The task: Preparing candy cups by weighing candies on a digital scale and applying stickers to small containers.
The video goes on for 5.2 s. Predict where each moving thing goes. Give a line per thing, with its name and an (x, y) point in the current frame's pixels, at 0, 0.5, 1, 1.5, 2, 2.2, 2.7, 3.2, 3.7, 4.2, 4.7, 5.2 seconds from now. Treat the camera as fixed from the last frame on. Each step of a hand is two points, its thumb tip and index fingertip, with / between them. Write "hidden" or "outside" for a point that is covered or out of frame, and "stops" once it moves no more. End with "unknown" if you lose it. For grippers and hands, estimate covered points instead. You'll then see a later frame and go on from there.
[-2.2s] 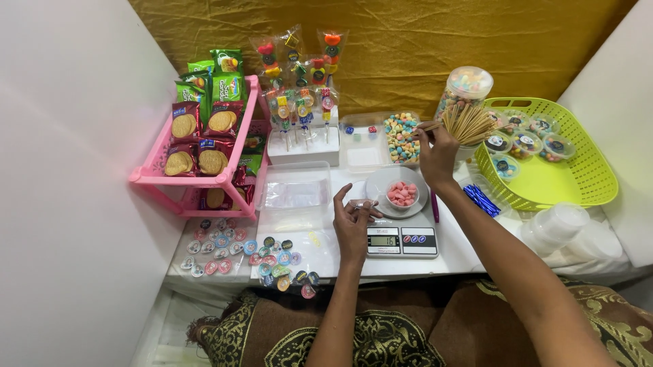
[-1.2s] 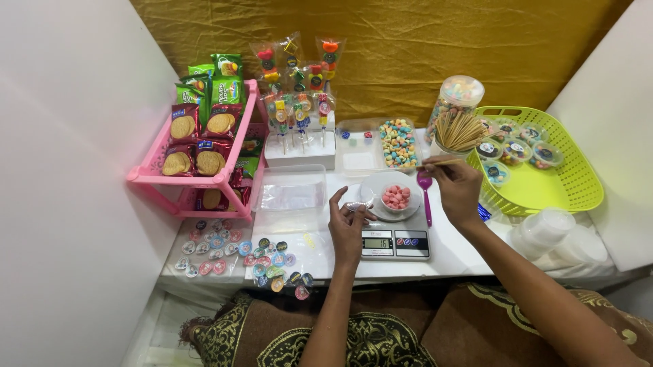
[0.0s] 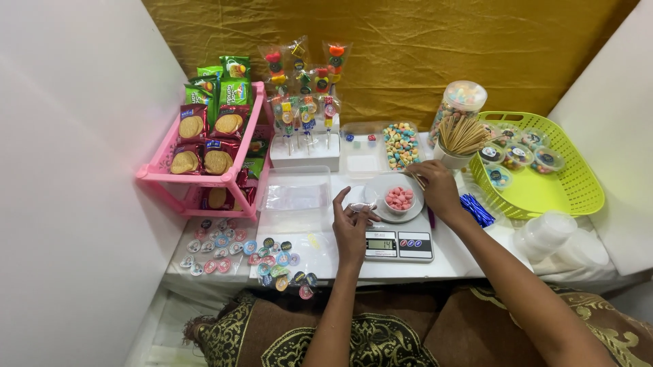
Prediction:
clear cup of pink candies: (399, 200) (399, 200) (406, 202) (407, 199) (409, 205) (406, 215) (428, 219) (426, 228) (425, 228) (426, 229) (427, 230) (429, 233)
clear round plastic lid: (361, 206) (360, 202) (366, 204) (369, 196) (397, 200) (402, 207) (426, 210) (424, 215) (424, 217) (425, 217) (426, 219) (429, 223)
wooden skewer: (411, 174) (419, 185) stops
left hand: (366, 206)/(349, 189) (367, 206)/(342, 188) (374, 210)/(352, 188) (383, 215)/(352, 184) (403, 224)/(394, 199) (402, 226)/(391, 203) (423, 235)/(417, 205) (416, 238)/(419, 211) (415, 235)/(416, 210) (416, 235)/(415, 211) (417, 236)/(419, 208) (418, 238)/(422, 212)
right hand: (416, 174)/(408, 170) (439, 190)/(430, 181) (408, 215)/(416, 179) (409, 215)/(419, 181) (404, 220)/(426, 183) (397, 231)/(417, 182) (420, 227)/(424, 200) (418, 229)/(423, 206) (419, 230)/(422, 209) (419, 230)/(425, 213) stops

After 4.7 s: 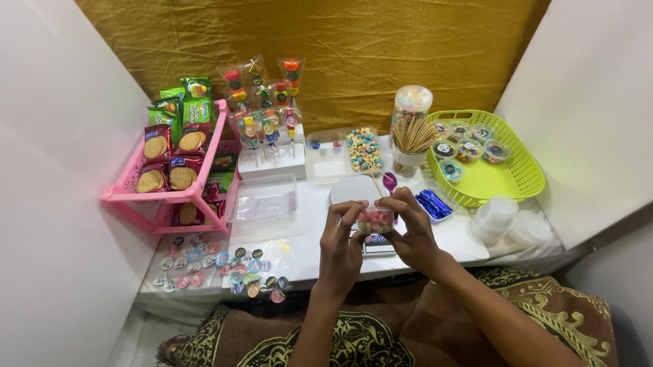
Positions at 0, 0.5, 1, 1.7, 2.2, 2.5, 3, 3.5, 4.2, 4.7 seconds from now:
clear cup of pink candies: (375, 221) (377, 223) (379, 226) (379, 223) (385, 227) (362, 205) (365, 203) (361, 202) (362, 201) (354, 209)
clear round plastic lid: (375, 211) (377, 214) (380, 215) (380, 213) (385, 218) (361, 196) (365, 198) (361, 198) (362, 197) (354, 204)
left hand: (368, 228)/(366, 201) (369, 230)/(369, 204) (373, 234)/(371, 210) (372, 232)/(364, 208) (375, 238)/(370, 218) (354, 216)/(350, 201) (342, 218)/(340, 201) (337, 216)/(335, 203) (332, 213)/(332, 206) (356, 226)/(338, 196)
right hand: (375, 225)/(375, 204) (376, 226)/(375, 207) (375, 228)/(378, 211) (371, 226)/(379, 206) (376, 236)/(383, 214) (365, 221)/(369, 191) (370, 216)/(374, 198) (372, 209)/(378, 180) (362, 215)/(362, 187) (352, 222)/(354, 203)

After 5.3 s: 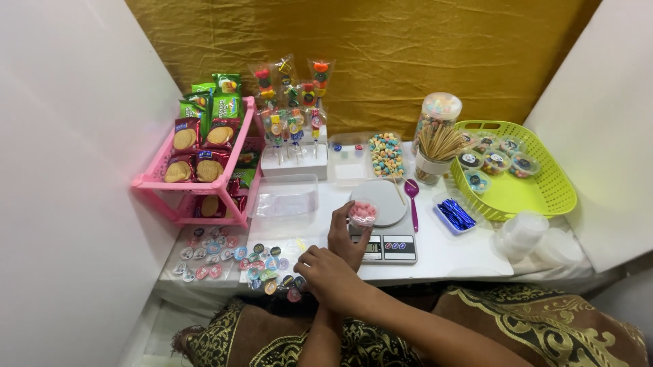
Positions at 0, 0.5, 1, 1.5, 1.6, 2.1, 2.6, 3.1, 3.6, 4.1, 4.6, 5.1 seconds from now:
right hand: (305, 286)/(299, 273) (314, 279)/(305, 279) (307, 282)/(297, 273) (309, 281)/(300, 276) (307, 280)/(301, 276) (307, 275)/(303, 275) (301, 276)/(302, 273) (305, 273)/(303, 272) (303, 273)/(302, 270) (280, 250)/(275, 241) stops

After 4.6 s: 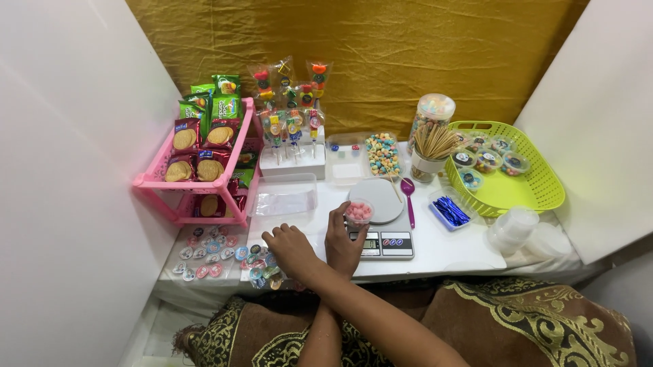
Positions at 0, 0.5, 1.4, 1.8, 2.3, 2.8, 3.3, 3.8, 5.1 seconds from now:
clear cup of pink candies: (358, 213) (361, 216) (365, 217) (368, 219) (378, 213) (364, 214) (372, 218) stops
clear round plastic lid: (358, 209) (361, 212) (365, 213) (368, 215) (378, 209) (364, 211) (372, 215) stops
left hand: (365, 227)/(347, 201) (367, 229)/(351, 203) (372, 230)/(359, 207) (373, 230)/(361, 206) (367, 223)/(369, 216) (372, 229)/(358, 203) (375, 233)/(366, 206) stops
right hand: (276, 246)/(268, 239) (277, 245)/(273, 241) (274, 244)/(267, 248) (272, 238)/(260, 239) (339, 227)/(335, 226) (379, 212)/(375, 210) (379, 209)/(379, 208) (382, 209)/(380, 204) (376, 209)/(377, 210)

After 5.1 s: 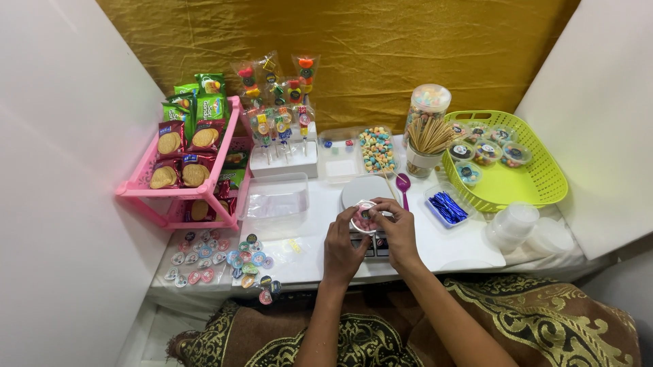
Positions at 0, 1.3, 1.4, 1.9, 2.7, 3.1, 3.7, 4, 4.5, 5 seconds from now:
left hand: (369, 234)/(358, 210) (371, 231)/(360, 211) (370, 231)/(361, 211) (369, 232)/(354, 211) (372, 232)/(364, 215) (373, 231)/(368, 217) (373, 232)/(368, 219) (372, 232)/(367, 217) (372, 233)/(364, 214) (372, 232)/(362, 214)
right hand: (368, 211)/(368, 212) (366, 213)/(368, 209) (366, 213)/(368, 209) (367, 211)/(368, 210) (368, 212)/(370, 211) (368, 212)/(369, 210) (369, 212)/(370, 206) (367, 214)/(369, 203) stops

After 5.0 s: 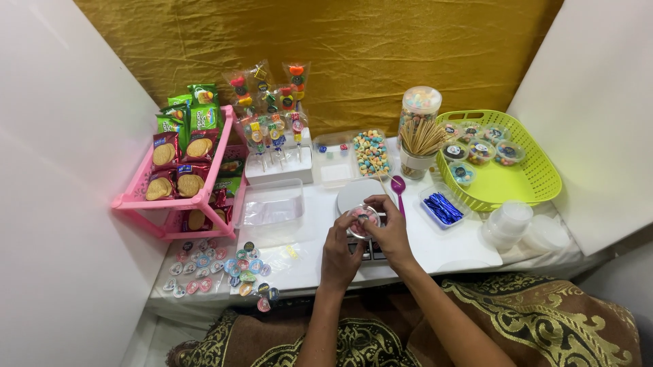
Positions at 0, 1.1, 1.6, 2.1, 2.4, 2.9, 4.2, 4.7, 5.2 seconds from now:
clear cup of pink candies: (362, 223) (361, 223) (363, 223) (364, 224) (366, 225) (362, 224) (447, 157) (492, 165) (494, 180)
clear round plastic lid: (362, 221) (361, 220) (363, 221) (364, 221) (366, 222) (362, 221) (447, 153) (492, 161) (495, 176)
dark round sticker: (362, 219) (362, 219) (363, 220) (364, 220) (366, 221) (362, 220) (447, 152) (492, 161) (494, 175)
left hand: (367, 236)/(356, 218) (367, 235)/(354, 217) (369, 235)/(356, 217) (367, 237)/(356, 218) (367, 237)/(357, 219) (366, 236)/(354, 217) (364, 230)/(345, 204) stops
right hand: (360, 221)/(364, 202) (366, 220)/(365, 201) (364, 220)/(364, 201) (367, 220)/(363, 201) (362, 223)/(361, 204) (361, 221)/(361, 203) (444, 176)/(457, 152) (495, 178)/(497, 158) (504, 186)/(500, 171)

